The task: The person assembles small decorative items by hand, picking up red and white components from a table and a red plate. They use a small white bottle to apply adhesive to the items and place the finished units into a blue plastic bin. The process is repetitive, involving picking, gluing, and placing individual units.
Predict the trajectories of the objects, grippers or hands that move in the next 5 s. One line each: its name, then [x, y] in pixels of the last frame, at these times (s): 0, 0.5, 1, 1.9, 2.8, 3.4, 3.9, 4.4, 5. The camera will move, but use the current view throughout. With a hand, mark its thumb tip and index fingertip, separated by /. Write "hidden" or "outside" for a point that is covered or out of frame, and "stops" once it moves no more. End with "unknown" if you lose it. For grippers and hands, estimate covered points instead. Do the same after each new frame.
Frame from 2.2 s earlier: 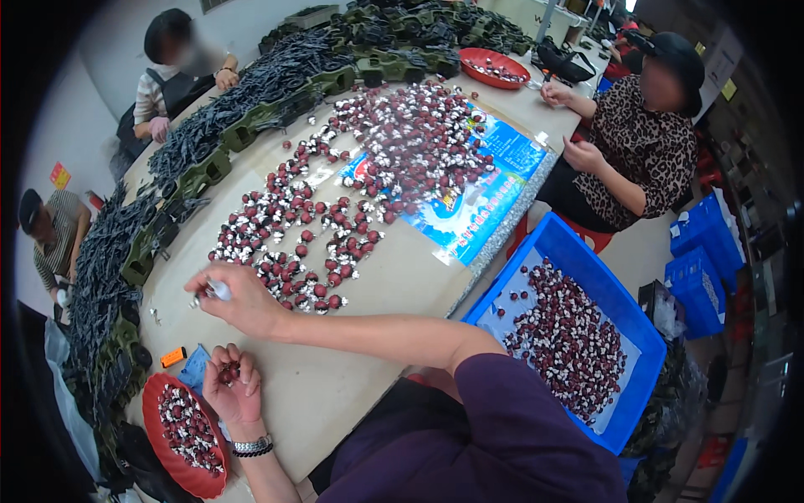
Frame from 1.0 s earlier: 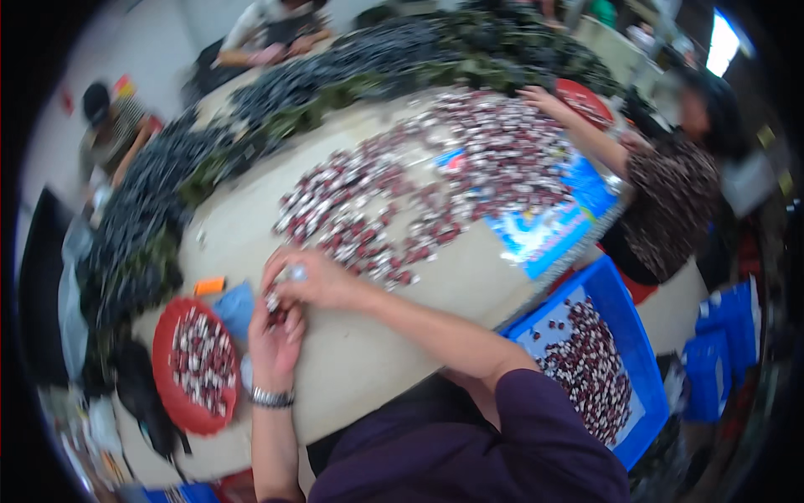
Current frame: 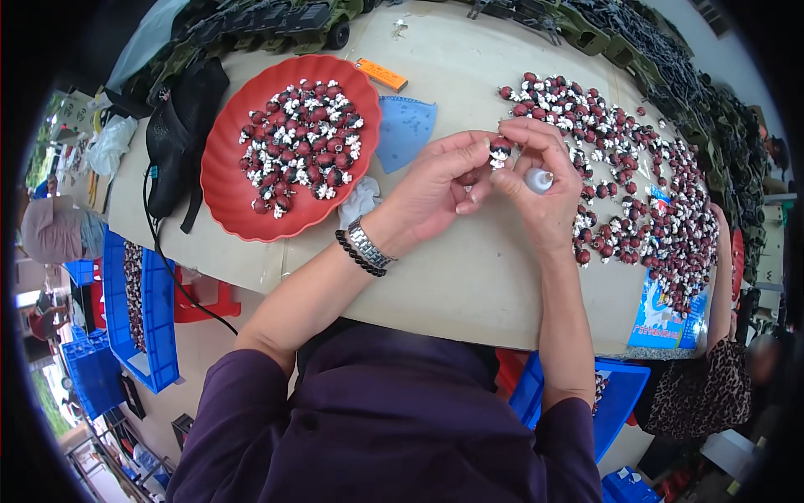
small white glue bottle: [539, 180] [544, 180] [542, 179] [575, 149] [615, 57] [549, 119] [549, 171] [566, 143] [573, 156]
handful of red and white figurines: [467, 187] [467, 185] [472, 184] [466, 172] [436, 160] [408, 120] [447, 145] [445, 154] [456, 170]
left hand: [486, 142]/[504, 147] [485, 141]/[505, 149] [489, 141]/[508, 153] [469, 149]/[488, 153] [437, 122]/[461, 138] [390, 99]/[425, 98] [434, 111]/[449, 131] [425, 102]/[464, 128] [468, 118]/[497, 137]
right hand: [495, 172]/[506, 136] [502, 168]/[509, 138] [506, 166]/[508, 146] [543, 127]/[578, 83] [608, 62]/[648, 36] [540, 118]/[575, 87] [540, 152]/[546, 135] [532, 136]/[536, 123] [525, 142]/[532, 104]

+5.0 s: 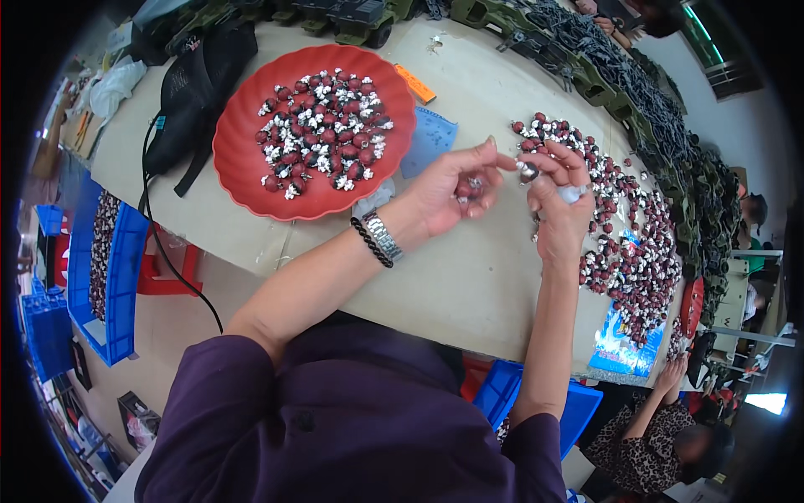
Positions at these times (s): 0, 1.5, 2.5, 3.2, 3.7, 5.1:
small white glue bottle: [572, 194] [550, 209] [553, 206] [527, 187] [563, 215] [546, 209]
handful of red and white figurines: [470, 187] [483, 216] [487, 219] [466, 180] [477, 214] [482, 217]
red and white figurine: [528, 171] [511, 186] [515, 188] [481, 165] hidden hidden
left hand: [493, 144]/[511, 166] [505, 169]/[515, 199] [510, 176]/[513, 206] [476, 125]/[502, 150] [512, 173]/[513, 203] [507, 174]/[518, 196]
right hand: [534, 175]/[545, 143] [519, 192]/[517, 176] [526, 189]/[524, 171] [534, 186]/[529, 168] [525, 199]/[525, 185] [517, 196]/[516, 181]

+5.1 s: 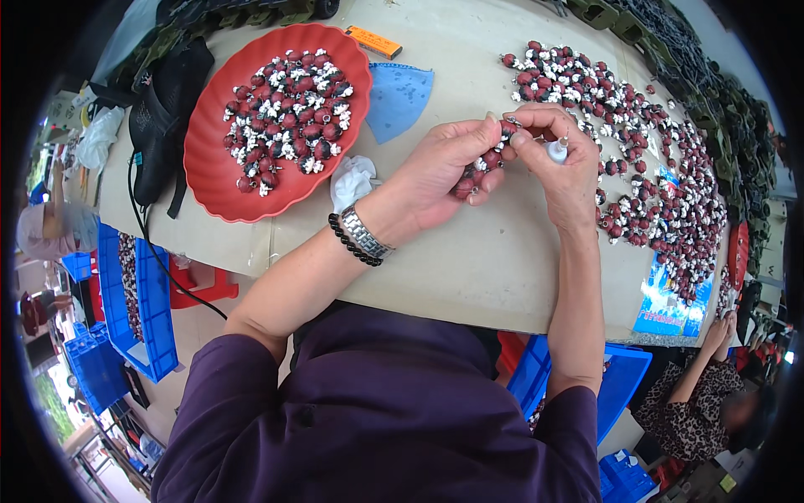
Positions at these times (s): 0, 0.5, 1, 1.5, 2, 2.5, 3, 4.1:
small white glue bottle: [557, 151] [557, 148] [556, 147] [554, 149] [551, 148] [555, 145] [542, 132] [533, 143]
handful of red and white figurines: [477, 172] [476, 175] [477, 175] [483, 177] [483, 177] [474, 172] [456, 144] [453, 136]
red and white figurine: [507, 131] [507, 133] [507, 133] [508, 141] [506, 143] [505, 132] [475, 99] [466, 91]
left hand: [496, 115]/[518, 139] [501, 124]/[511, 149] [503, 122]/[509, 148] [504, 130]/[509, 157] [500, 131]/[508, 162] [499, 119]/[514, 144] [468, 89]/[490, 96] [454, 81]/[477, 85]
right hand: [516, 139]/[513, 122] [517, 137]/[514, 130] [516, 138]/[513, 132] [517, 142]/[513, 136] [514, 146]/[511, 138] [511, 142]/[510, 126] [529, 147]/[536, 111] [522, 146]/[532, 126]

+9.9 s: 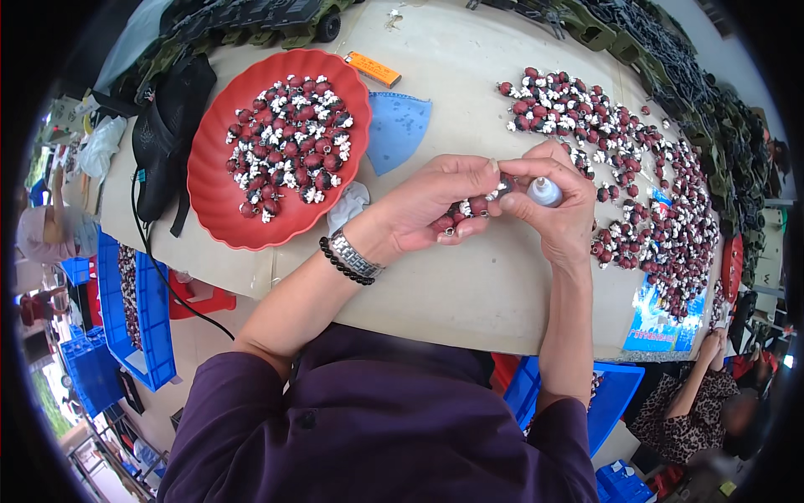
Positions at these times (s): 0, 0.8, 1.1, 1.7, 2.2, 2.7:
small white glue bottle: [544, 191] [547, 233] [535, 239] [531, 235] [536, 212] [538, 199]
handful of red and white figurines: [460, 215] [457, 225] [461, 225] [464, 225] [460, 213] [464, 198]
red and white figurine: [501, 187] [513, 192] [510, 192] [509, 189] [504, 175] [496, 156]
left hand: [495, 165]/[503, 191] [510, 195]/[521, 185] [506, 191]/[518, 188] [509, 183]/[521, 188] [499, 163]/[511, 173] [482, 138]/[491, 161]
right hand: [502, 203]/[506, 163] [500, 202]/[529, 193] [498, 204]/[527, 199] [509, 212]/[524, 198] [485, 195]/[518, 169] [510, 177]/[534, 141]

